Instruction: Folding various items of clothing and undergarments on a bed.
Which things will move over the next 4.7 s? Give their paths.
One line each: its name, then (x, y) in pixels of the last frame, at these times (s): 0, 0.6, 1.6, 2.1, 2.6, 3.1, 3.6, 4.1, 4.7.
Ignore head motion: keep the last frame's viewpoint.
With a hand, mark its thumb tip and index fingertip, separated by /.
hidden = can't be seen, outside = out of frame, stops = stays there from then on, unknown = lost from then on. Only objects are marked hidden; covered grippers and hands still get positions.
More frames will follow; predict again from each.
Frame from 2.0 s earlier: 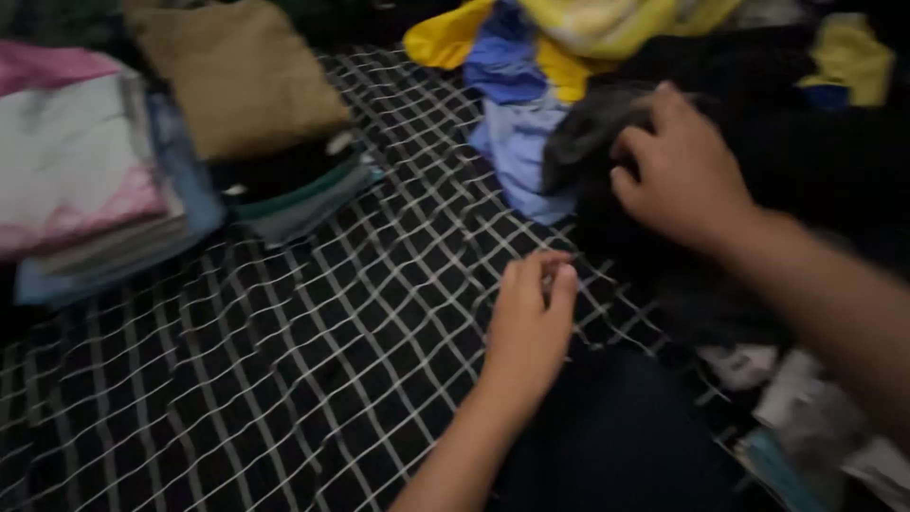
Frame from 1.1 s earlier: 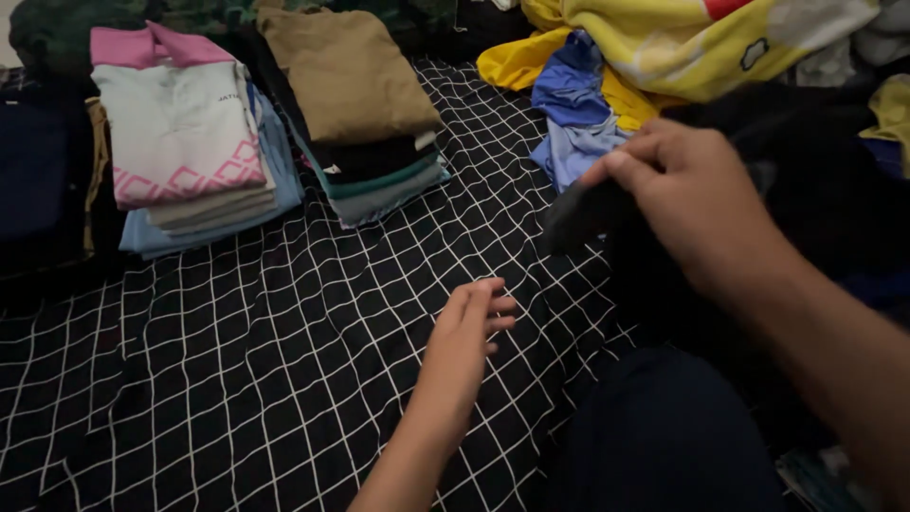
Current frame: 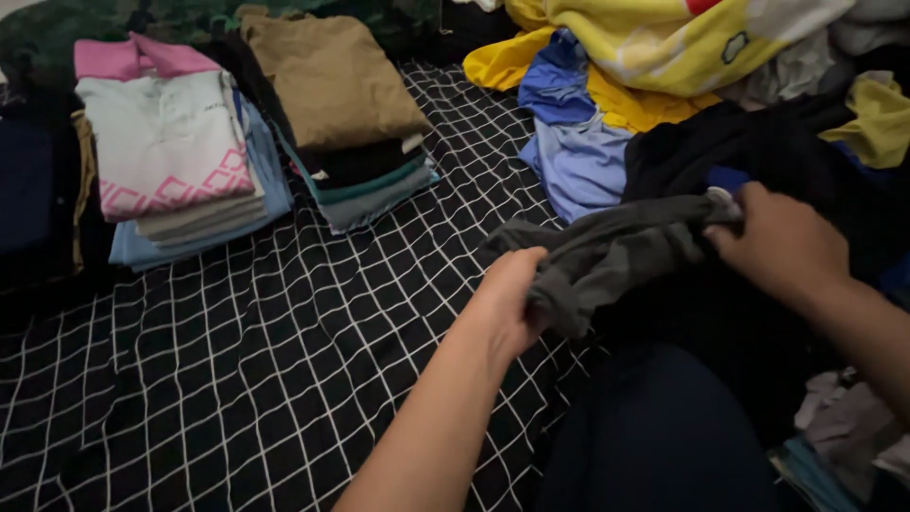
gray underwear with white waistband: (626, 253) (656, 276) (330, 367) (319, 374) (324, 377) (342, 375) (341, 414) (319, 384) (224, 428)
dark gray garment: (519, 239) (519, 239) (585, 255) hidden hidden hidden hidden hidden hidden
left hand: (547, 252)/(560, 250) (631, 267)/(613, 270) (304, 336)/(330, 336) (284, 343)/(315, 337) (285, 344)/(317, 333) (303, 363)/(322, 353) (300, 388)/(326, 384) (224, 364)/(269, 377) (159, 350)/(204, 344)
right hand: (709, 233)/(747, 215) (751, 178)/(739, 189) (612, 321)/(597, 301) unknown

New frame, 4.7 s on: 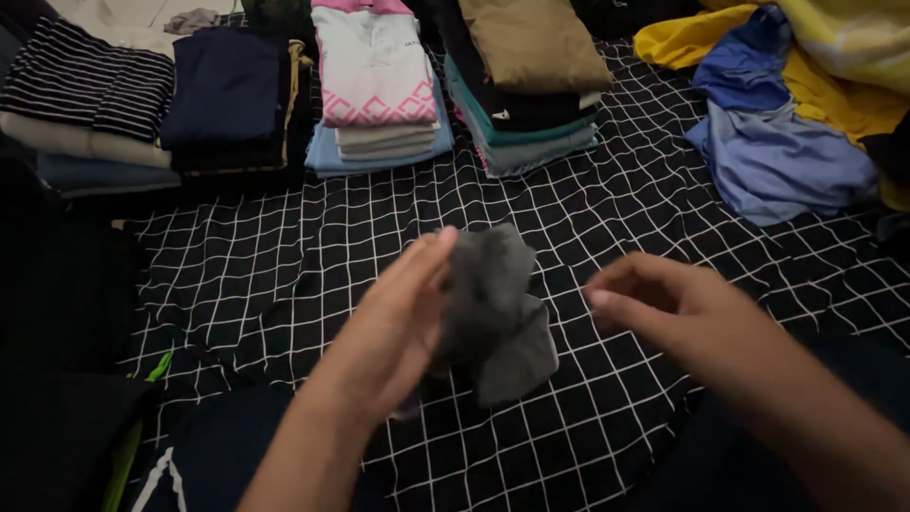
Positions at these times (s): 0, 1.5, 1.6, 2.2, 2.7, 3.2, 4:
gray underwear with white waistband: (491, 313) (589, 376) (589, 376) (567, 353) (585, 332) (594, 350) (567, 336)
left hand: (446, 237)/(465, 246) (571, 348)/(561, 310) (559, 337)/(548, 323) (409, 314)/(414, 283) (452, 350)/(479, 342) (477, 333)/(529, 340) (408, 284)/(445, 299)
right hand: (592, 302)/(589, 299) (632, 331)/(604, 330) (633, 331)/(614, 327) (687, 352)/(695, 327) (726, 266)/(699, 256) (690, 289)/(662, 295) (712, 306)/(701, 324)

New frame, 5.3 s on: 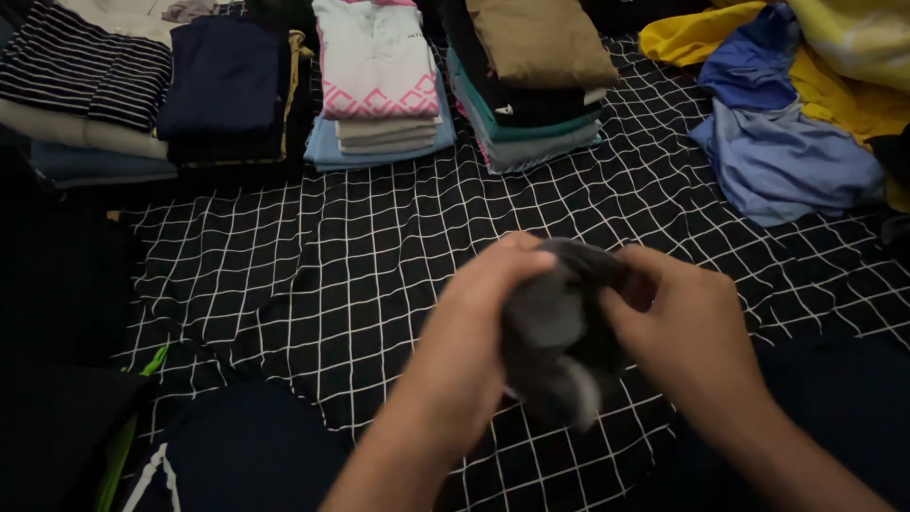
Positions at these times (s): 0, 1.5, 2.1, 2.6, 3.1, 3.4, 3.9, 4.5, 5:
gray underwear with white waistband: (557, 330) (569, 413) (538, 271) (547, 266) (535, 328) (520, 305) (573, 278) (517, 269) (543, 260)
left hand: (533, 255)/(554, 263) (499, 386)/(486, 403) (476, 292)/(436, 255) (470, 192)/(460, 229) (440, 215)/(409, 209) (554, 387)/(515, 332) (462, 253)/(465, 265) (464, 255)/(442, 234) (549, 229)/(527, 210)
right hand: (606, 292)/(605, 273) (686, 414)/(692, 437) (614, 269)/(628, 236) (671, 189)/(678, 199) (603, 194)/(593, 224) (605, 199)/(589, 190) (649, 189)/(632, 172) (586, 297)/(590, 235) (554, 232)/(569, 217)

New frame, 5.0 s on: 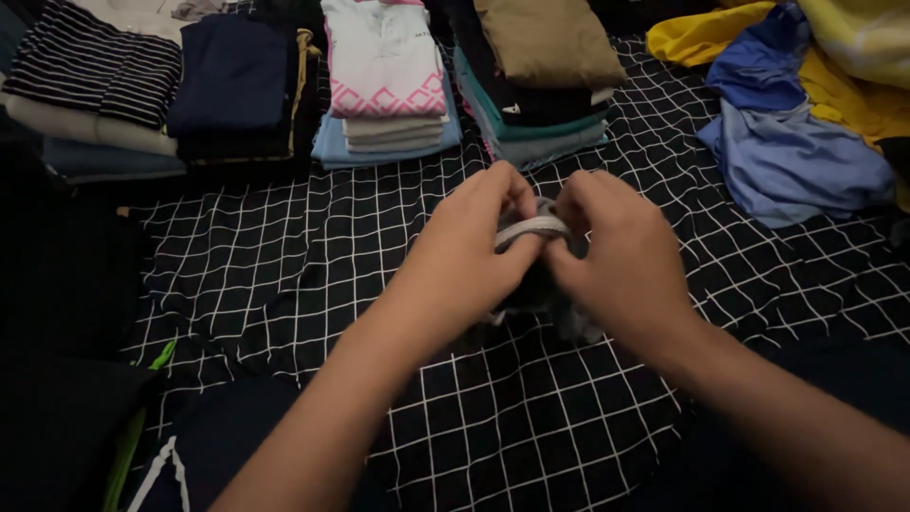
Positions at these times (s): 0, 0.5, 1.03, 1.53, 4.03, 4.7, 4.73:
gray underwear with white waistband: (537, 263) (520, 262) (508, 242) (530, 239) (537, 290) (517, 311) (517, 313)
left hand: (543, 232)/(520, 212) (471, 238)/(471, 210) (306, 219)/(312, 191) (327, 238)/(319, 234) (280, 251)/(289, 265) (361, 372)/(377, 368) (361, 376)/(375, 375)
right hand: (549, 234)/(564, 219) (580, 244)/(599, 230) (734, 197)/(725, 176) (757, 168)/(753, 162) unknown

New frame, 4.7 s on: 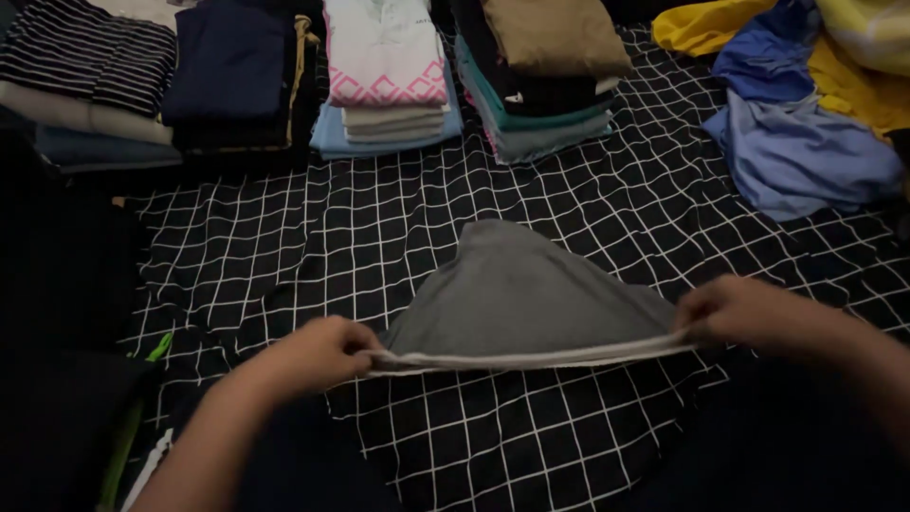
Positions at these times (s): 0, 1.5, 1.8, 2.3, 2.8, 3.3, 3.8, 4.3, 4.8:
gray underwear with white waistband: (519, 303) (528, 269) (512, 247) (512, 304) (513, 303) (510, 220) (513, 313) (503, 313) (458, 310)
left hand: (364, 363)/(378, 363) (320, 193)/(328, 209) (352, 202)/(359, 207) (383, 367)/(378, 359) (435, 319)/(429, 255) (375, 254)/(392, 241) (386, 309)/(376, 297) (388, 277)/(385, 282) (391, 253)/(406, 268)
right hand: (684, 324)/(684, 334) (714, 171)/(708, 195) (673, 180)/(668, 191) (654, 323)/(642, 318) (599, 305)/(580, 248) (655, 243)/(631, 231) (652, 290)/(642, 274) (610, 280)/(609, 286) (473, 313)/(469, 314)

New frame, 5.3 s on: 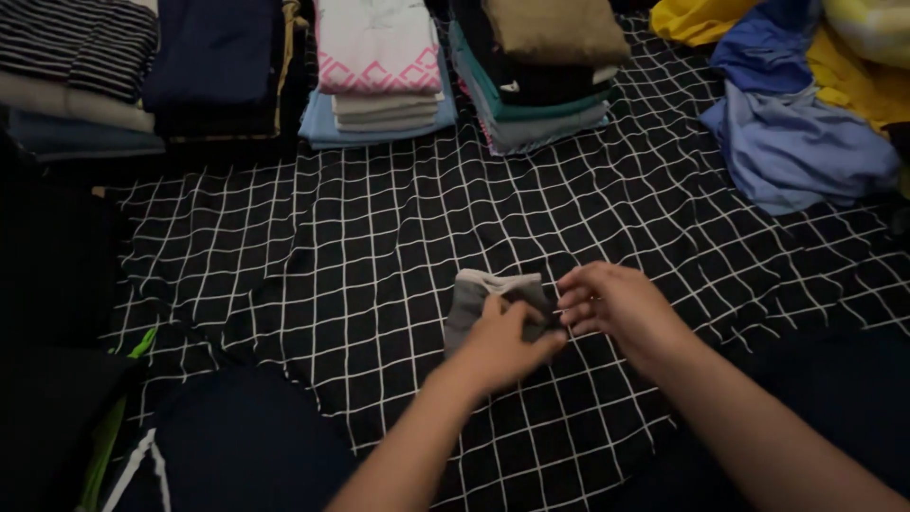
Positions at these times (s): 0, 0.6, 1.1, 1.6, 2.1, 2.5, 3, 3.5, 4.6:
gray underwear with white waistband: (495, 310) (502, 314) (568, 305) outside outside outside outside outside outside
left hand: (556, 328)/(532, 314) (478, 305)/(443, 299) (552, 266)/(548, 280) outside outside outside outside outside outside
right hand: (581, 274)/(564, 287) (522, 299)/(527, 303) (611, 278)/(586, 275) outside outside outside outside outside outside

